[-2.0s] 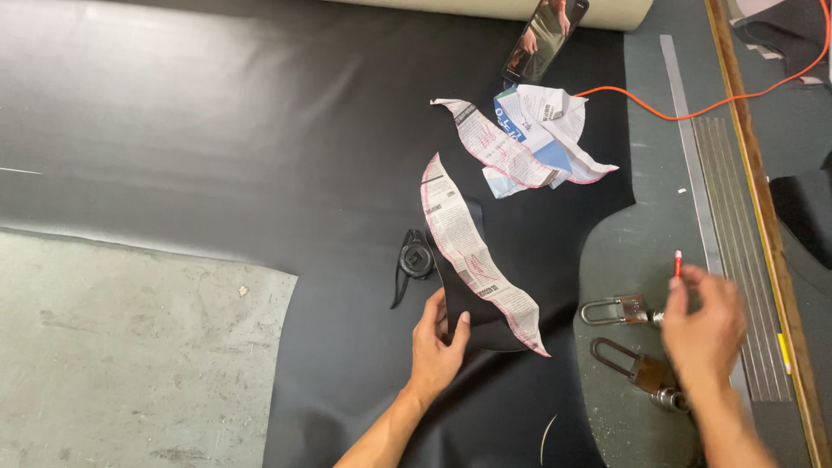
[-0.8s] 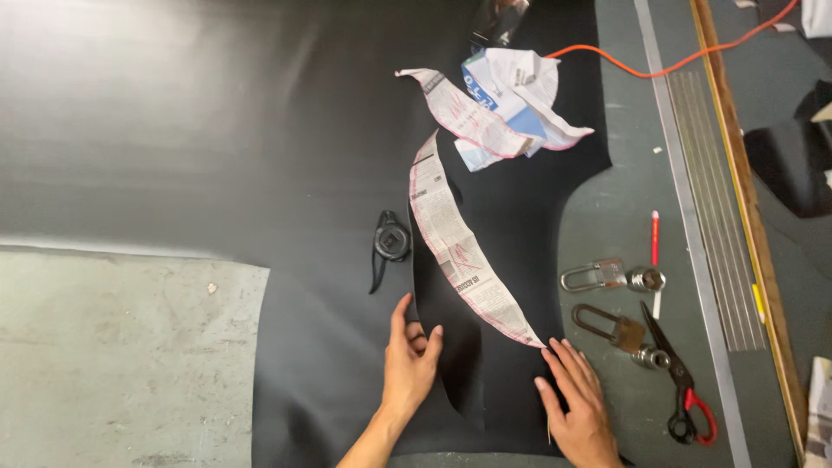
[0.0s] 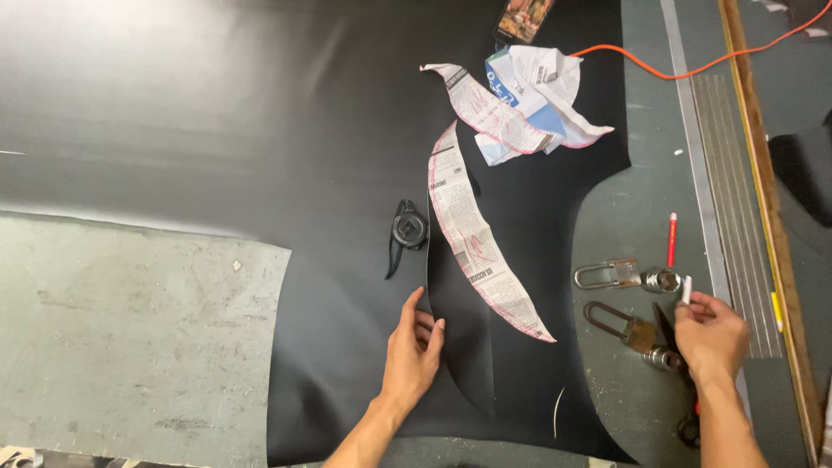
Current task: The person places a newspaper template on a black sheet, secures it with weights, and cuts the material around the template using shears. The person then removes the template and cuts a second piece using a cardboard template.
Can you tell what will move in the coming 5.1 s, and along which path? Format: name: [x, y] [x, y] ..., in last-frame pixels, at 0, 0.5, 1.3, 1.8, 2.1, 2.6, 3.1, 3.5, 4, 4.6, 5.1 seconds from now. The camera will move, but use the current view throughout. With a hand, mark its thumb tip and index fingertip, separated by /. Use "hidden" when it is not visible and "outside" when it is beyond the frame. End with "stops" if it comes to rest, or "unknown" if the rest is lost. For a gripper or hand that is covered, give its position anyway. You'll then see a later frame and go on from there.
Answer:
curved newspaper template: [468, 239] [468, 239] [461, 242] [394, 218] stops
white chalk stick: [686, 291] [627, 328] [552, 368] [475, 393] [494, 369] [450, 379] [438, 393] [433, 392] [456, 389] [653, 348] [653, 347]
black tape measure: [408, 229] [398, 222] [322, 200] stops
left hand: [440, 325]/[421, 289] [448, 249]/[439, 214] [485, 290]/[485, 252] [401, 249]/[396, 216] [460, 357]/[448, 306] [447, 402]/[431, 321] [447, 420]/[427, 321] [445, 418]/[424, 320] unknown
right hand: [682, 310]/[692, 298] [623, 345]/[631, 332] [553, 376]/[558, 363] [476, 397]/[479, 387] [496, 381]/[498, 366] [464, 393]/[451, 368] [458, 407]/[443, 390] [457, 394]/[442, 378] [479, 391]/[465, 372] [637, 372]/[634, 353] [637, 374]/[633, 356]

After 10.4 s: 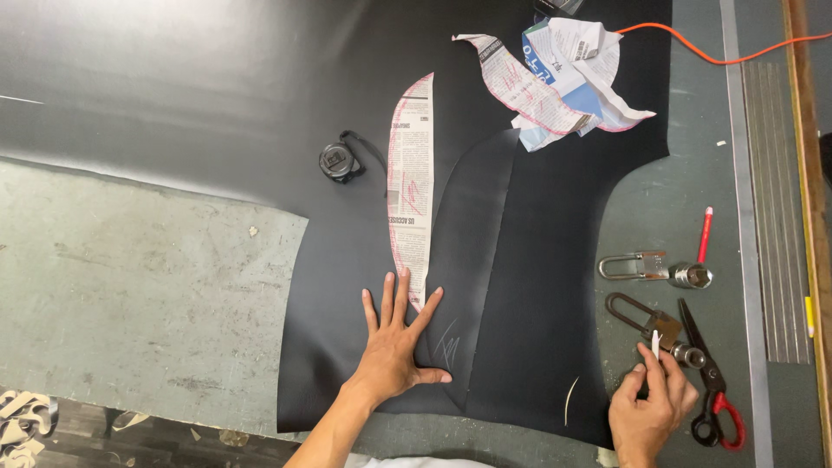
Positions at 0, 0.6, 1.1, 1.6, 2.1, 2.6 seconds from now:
curved newspaper template: [411, 189] [411, 189] [411, 189] [408, 188] [426, 191] [598, 452]
curved black leather piece with beige backing: [464, 264] [464, 264] [464, 262] [465, 248] [484, 251] [483, 311]
white chalk stick: [655, 344] [654, 342] [647, 348] [630, 338] [641, 364] [636, 393]
right hand: [638, 372]/[638, 354] [639, 370]/[637, 351] [642, 371]/[636, 353] [634, 368]/[630, 349] [650, 398]/[653, 380] [662, 458]/[615, 416]

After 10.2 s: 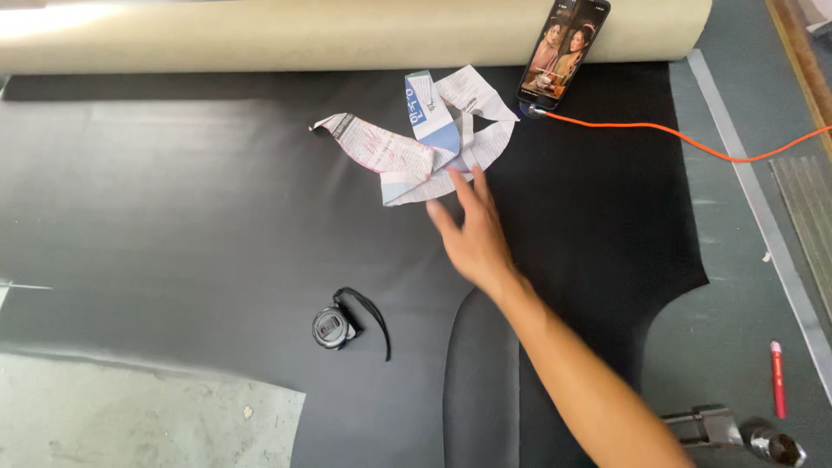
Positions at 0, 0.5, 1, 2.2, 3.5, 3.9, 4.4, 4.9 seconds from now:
curved black leather piece with beige backing: [481, 409] [465, 397] [488, 409] [574, 395] [583, 371] [587, 379] stops
bunch of paper patterns: [426, 140] [430, 159] stops
right hand: [432, 214]/[453, 176] [469, 344]/[480, 300] [516, 460]/[511, 415] outside outside outside outside outside

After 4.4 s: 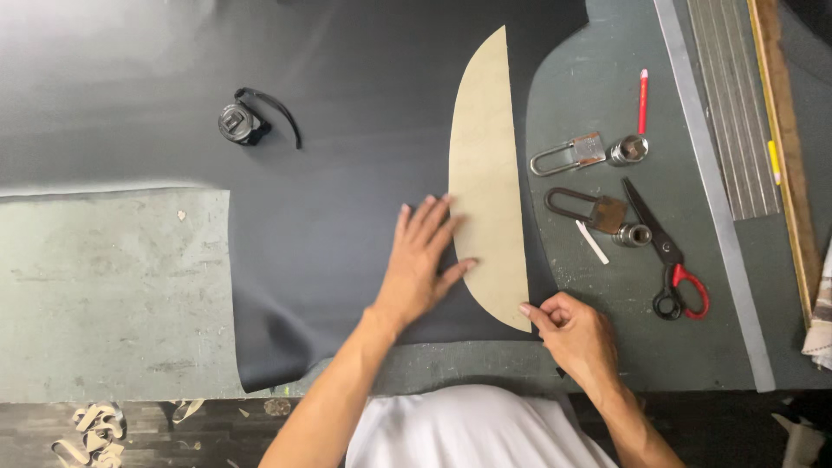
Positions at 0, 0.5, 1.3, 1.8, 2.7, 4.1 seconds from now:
curved black leather piece with beige backing: [486, 182] [488, 184] [483, 187] [482, 201] stops
silver padlock: [572, 153] [572, 153] [572, 153] [572, 153] [538, 149] [480, 197]
left hand: [475, 269]/[465, 223] [484, 288]/[472, 213] stops
right hand: [524, 311]/[540, 321] [525, 314]/[542, 321] [521, 317]/[535, 322] [577, 174]/[595, 159] [541, 158]/[547, 123] [579, 226]/[592, 187]

